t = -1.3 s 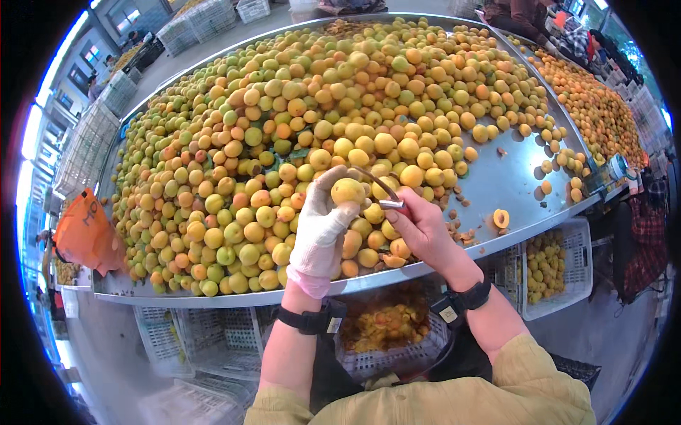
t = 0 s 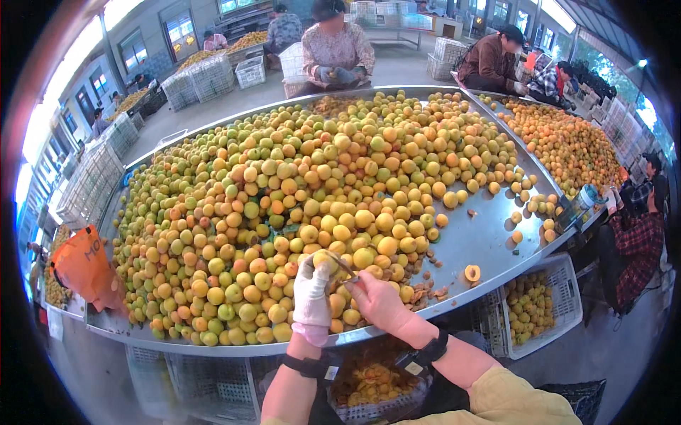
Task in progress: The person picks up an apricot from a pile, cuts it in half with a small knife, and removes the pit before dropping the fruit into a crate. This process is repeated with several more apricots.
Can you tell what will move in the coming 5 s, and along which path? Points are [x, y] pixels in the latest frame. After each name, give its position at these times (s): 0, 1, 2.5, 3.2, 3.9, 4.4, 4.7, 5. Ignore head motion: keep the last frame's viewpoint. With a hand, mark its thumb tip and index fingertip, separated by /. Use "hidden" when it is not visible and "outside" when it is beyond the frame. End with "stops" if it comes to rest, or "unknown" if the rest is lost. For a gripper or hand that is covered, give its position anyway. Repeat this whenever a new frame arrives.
yellow-green apricot: [325, 262] [335, 267] [345, 258] [340, 279] [308, 271] [308, 271] [312, 265] [321, 259]
small red-handled knife: [350, 272] [350, 271] [371, 244] [356, 269] [347, 279] [343, 279] [349, 274] [358, 268]
small metal pitting tool: hidden hidden [370, 256] [355, 278] [352, 286] [348, 285] [352, 280] [361, 274]
left hand: [327, 263]/[326, 253] [325, 263]/[344, 257] [333, 260]/[342, 244] [315, 258]/[341, 262] [281, 252]/[311, 259] [283, 249]/[308, 261] [294, 249]/[314, 252] [325, 261]/[322, 243]
right hand: [348, 287]/[356, 284] [349, 288]/[356, 285] [356, 269]/[356, 249] [340, 292]/[348, 267] [345, 294]/[363, 293] [341, 293]/[357, 292] [346, 287]/[360, 286] [353, 282]/[366, 282]

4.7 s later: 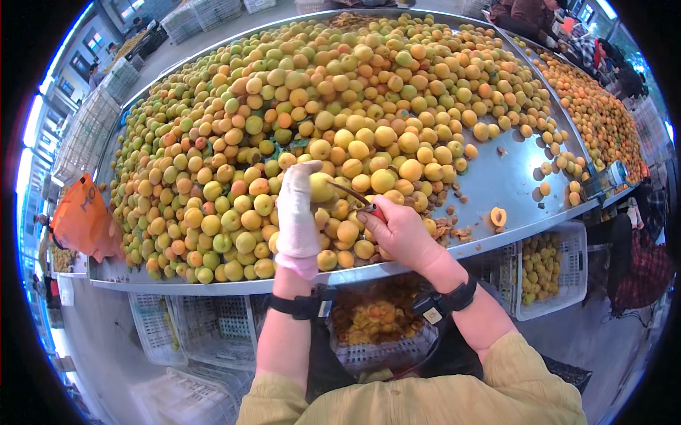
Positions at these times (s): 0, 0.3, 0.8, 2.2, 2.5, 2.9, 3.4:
yellow-green apricot: [320, 188] [332, 181] [344, 184] [317, 176] [341, 183] [364, 190] [364, 209]
small red-handled knife: [364, 201] [376, 195] [373, 202] [368, 201] [416, 171] [418, 175] [421, 182]
small metal pitting tool: [367, 208] [379, 202] [370, 207] [370, 211] [367, 205] [364, 199] [359, 191]
left hand: [299, 167]/[323, 173] [337, 183]/[335, 161] [345, 186]/[351, 170] [307, 178]/[319, 169] [327, 185]/[335, 169] [355, 192]/[360, 176] [334, 185]/[362, 191]
right hand: [360, 216]/[376, 216] [369, 212]/[383, 212] [364, 216]/[376, 214] [368, 217]/[371, 230] [412, 180]/[419, 170] [405, 181]/[410, 176] [355, 211]/[372, 195]

